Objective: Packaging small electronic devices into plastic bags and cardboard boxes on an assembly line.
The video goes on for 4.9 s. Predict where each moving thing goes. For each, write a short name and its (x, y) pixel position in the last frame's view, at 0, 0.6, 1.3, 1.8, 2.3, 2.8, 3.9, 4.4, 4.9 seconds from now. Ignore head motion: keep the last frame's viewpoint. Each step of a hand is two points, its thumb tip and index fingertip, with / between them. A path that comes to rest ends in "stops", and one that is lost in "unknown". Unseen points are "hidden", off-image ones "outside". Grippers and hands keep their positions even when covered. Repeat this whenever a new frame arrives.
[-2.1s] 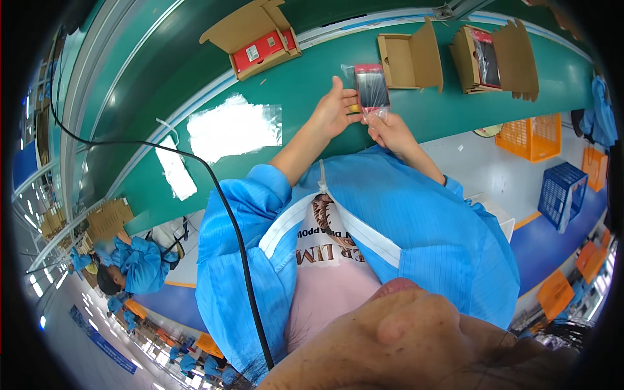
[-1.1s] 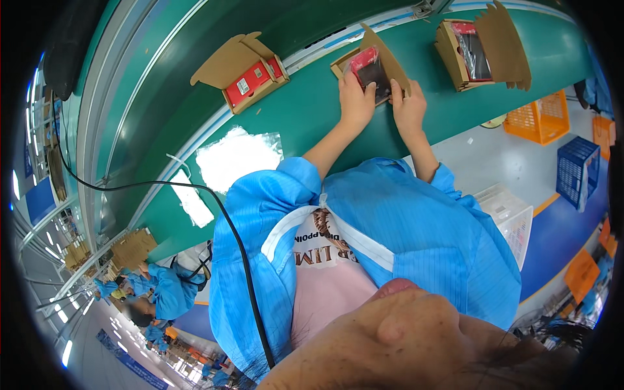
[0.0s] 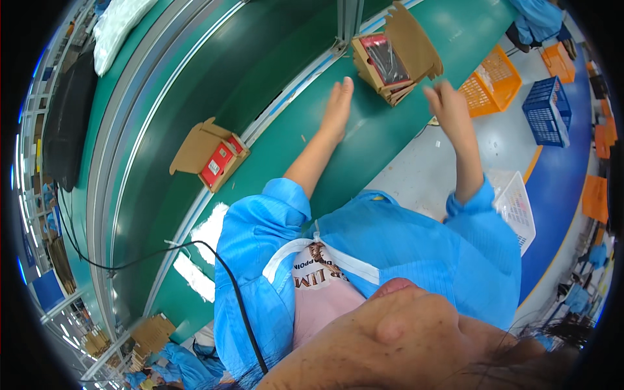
red handheld device in clear bag: (384, 59) (361, 70) (256, 70) (201, 79) stops
open cardboard box: (394, 55) (368, 70) hidden hidden hidden hidden hidden hidden hidden
stack of packed cardboard boxes: (388, 76) (367, 87) (238, 77) (221, 84) stops
red handheld device with black screen: hidden hidden hidden hidden hidden (353, 93) (294, 146) (280, 182) (283, 202)
left hand: (348, 80)/(339, 84) (346, 77)/(342, 80) (208, 73)/(212, 77) (350, 101)/(342, 82) (357, 102)/(350, 83) (306, 133)/(299, 123) (278, 208)/(271, 207) (277, 198)/(276, 199) (276, 206)/(273, 201)
right hand: (428, 87)/(434, 90) (388, 76)/(380, 73) (251, 55)/(245, 72) (381, 5)/(381, 12) outside/(382, 0) (376, 97)/(368, 90) (290, 147)/(279, 124) (291, 172)/(290, 166) (293, 198)/(299, 196)

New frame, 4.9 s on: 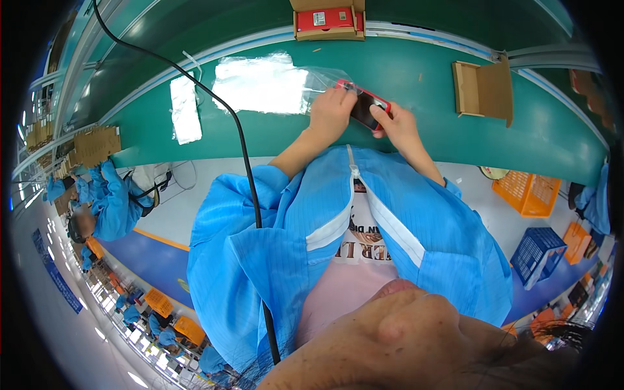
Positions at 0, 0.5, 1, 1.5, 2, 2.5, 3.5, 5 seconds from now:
open cardboard box: (482, 90) (482, 90) (482, 90) (482, 90) (459, 79) (457, 76) (513, 101) (513, 101)
red handheld device with black screen: (367, 107) (381, 118) (394, 98) (391, 55) (460, 86) (449, 72) (503, 94) (503, 94)
clear plastic bag: (327, 88) (356, 108) (398, 103) (400, 64) (459, 86) (449, 72) (503, 94) (503, 94)
open cardboard box: (329, 17) (329, 17) (329, 17) (329, 17) (329, 17) (329, 17) (326, 11) (461, 74)
red handheld device with black screen: (325, 19) (325, 19) (325, 19) (325, 19) (325, 19) (325, 19) (325, 21) (395, 77)
left hand: (350, 103)/(352, 97) (381, 111)/(384, 101) (372, 113)/(376, 114) (378, 50)/(377, 45) (447, 91)/(446, 81) (441, 90)/(450, 74) (330, 91)/(325, 86) (315, 100)/(315, 97)
right hand: (374, 111)/(375, 115) (397, 114)/(386, 118) (413, 109)/(405, 105) (460, 134)/(463, 131) (465, 101)/(466, 101) (464, 96)/(466, 96) (354, 9)/(362, 13) (453, 111)/(459, 127)

